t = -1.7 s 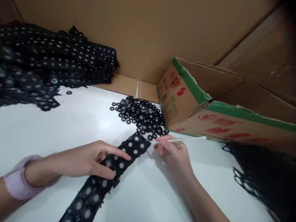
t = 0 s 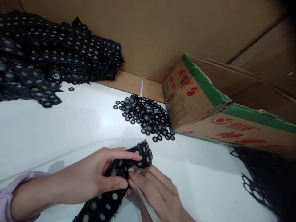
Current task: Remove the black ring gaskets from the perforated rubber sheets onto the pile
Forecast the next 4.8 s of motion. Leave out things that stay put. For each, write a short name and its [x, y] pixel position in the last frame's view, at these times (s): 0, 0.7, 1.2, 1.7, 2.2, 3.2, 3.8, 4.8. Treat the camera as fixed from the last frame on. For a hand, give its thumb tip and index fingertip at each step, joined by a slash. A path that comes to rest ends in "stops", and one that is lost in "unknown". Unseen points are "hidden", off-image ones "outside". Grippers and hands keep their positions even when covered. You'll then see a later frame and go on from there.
black perforated rubber strip: [116, 182] [114, 188] [97, 176] [106, 172] [110, 169] [110, 174] [110, 177] [112, 174]
pen-shaped silver cutting tool: hidden [144, 206] [159, 176] [172, 176] [171, 177] [171, 179] [168, 187] [177, 159]
left hand: [132, 183]/[144, 161] [128, 182]/[146, 158] [120, 152]/[126, 135] [128, 154]/[132, 142] [126, 155]/[134, 143] [125, 169]/[134, 143] [125, 166]/[133, 139] [122, 153]/[126, 144]

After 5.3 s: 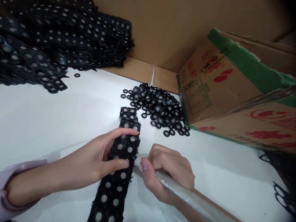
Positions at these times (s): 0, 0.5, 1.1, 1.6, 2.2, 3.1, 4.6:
black perforated rubber strip: [118, 171] [121, 170] [120, 161] [121, 161] [122, 159] [129, 151] [128, 150]
pen-shaped silver cutting tool: [180, 193] [152, 196] [202, 194] [181, 197] [186, 188] [174, 197] [178, 201]
left hand: [132, 159]/[137, 134] [130, 154]/[138, 136] [132, 155]/[137, 142] [133, 161]/[140, 140] [134, 169]/[141, 143] [132, 168]/[138, 152] [130, 172]/[136, 145]
right hand: [145, 157]/[158, 184] [133, 154]/[140, 182] [152, 151]/[166, 177] [144, 158]/[155, 186] [143, 149]/[152, 172] [147, 162]/[157, 192] [147, 162]/[158, 191]

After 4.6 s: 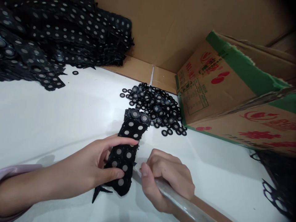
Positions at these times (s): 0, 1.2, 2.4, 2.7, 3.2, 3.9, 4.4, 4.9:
black perforated rubber strip: [127, 149] [127, 144] [127, 143] [129, 141] [131, 140] [133, 140] [137, 140] [127, 131]
pen-shaped silver cutting tool: [176, 199] [188, 207] [148, 204] [203, 182] [206, 189] [203, 189] [151, 199] [176, 181]
left hand: [129, 171]/[135, 144] [127, 168]/[136, 133] [126, 169]/[138, 134] [130, 159]/[134, 143] [129, 162]/[139, 144] [126, 164]/[140, 146] [122, 161]/[149, 147] [116, 153]/[137, 136]
right hand: [146, 161]/[156, 189] [147, 166]/[160, 194] [133, 167]/[140, 201] [150, 149]/[162, 173] [147, 158]/[153, 182] [142, 157]/[154, 181] [130, 164]/[132, 187] [131, 158]/[129, 162]

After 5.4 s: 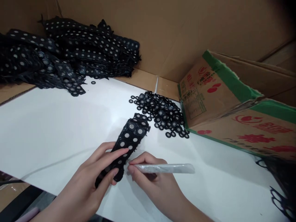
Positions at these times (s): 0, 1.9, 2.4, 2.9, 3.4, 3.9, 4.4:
black perforated rubber strip: [127, 143] [121, 180] [121, 197] [123, 190] [126, 186] [122, 182] [132, 161]
pen-shaped silver cutting tool: [161, 168] [186, 179] [189, 183] stops
left hand: [118, 165]/[130, 151] [110, 191]/[111, 150] unknown
right hand: [129, 167]/[128, 171] [200, 168]/[180, 150] outside/[131, 185] [148, 198]/[135, 194] [136, 164]/[129, 165] [170, 113]/[163, 110] [170, 107]/[163, 96]

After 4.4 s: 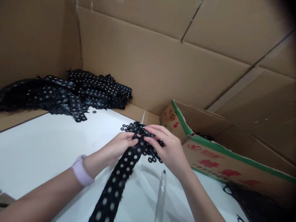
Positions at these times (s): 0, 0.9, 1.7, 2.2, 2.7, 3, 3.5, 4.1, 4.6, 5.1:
black perforated rubber strip: [119, 178] [123, 167] [111, 156] [114, 164] [113, 164] [114, 167] [114, 163] [115, 163] [116, 163] [118, 158]
left hand: [141, 138]/[146, 139] [145, 151]/[144, 153] [141, 154]/[136, 155] [141, 154]/[137, 158] [138, 153]/[132, 156] [140, 154]/[138, 157] [141, 151]/[136, 153] [141, 151]/[138, 158] [141, 149]/[141, 154] [140, 149]/[138, 153]
right hand: [146, 136]/[142, 129] [145, 143]/[137, 142] [138, 145]/[134, 140] [143, 147]/[137, 144] [141, 152]/[133, 145] [143, 148]/[137, 144] [165, 141]/[158, 137] [137, 144]/[133, 144] [157, 140]/[153, 138] [143, 147]/[137, 136]

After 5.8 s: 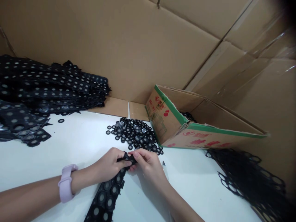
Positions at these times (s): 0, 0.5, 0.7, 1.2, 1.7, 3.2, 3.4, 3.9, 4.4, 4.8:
black perforated rubber strip: [109, 188] [108, 185] [107, 187] [107, 187] [107, 184] [107, 185] [107, 186] [106, 187] [103, 193] [106, 186]
left hand: [134, 161]/[136, 172] [133, 159]/[131, 168] [134, 161]/[129, 165] [136, 166]/[134, 166] [134, 160]/[132, 149] [133, 153]/[132, 163] [131, 154]/[131, 165] [132, 157]/[131, 164] [134, 167]/[129, 175] [134, 153]/[130, 161]
right hand: [133, 150]/[127, 159] [134, 151]/[128, 151] [133, 154]/[129, 150] [150, 142]/[144, 153] [137, 151]/[130, 147] [136, 147]/[130, 146] [136, 146]/[129, 149] [136, 151]/[129, 143] [141, 151]/[138, 163] [150, 142]/[143, 132]

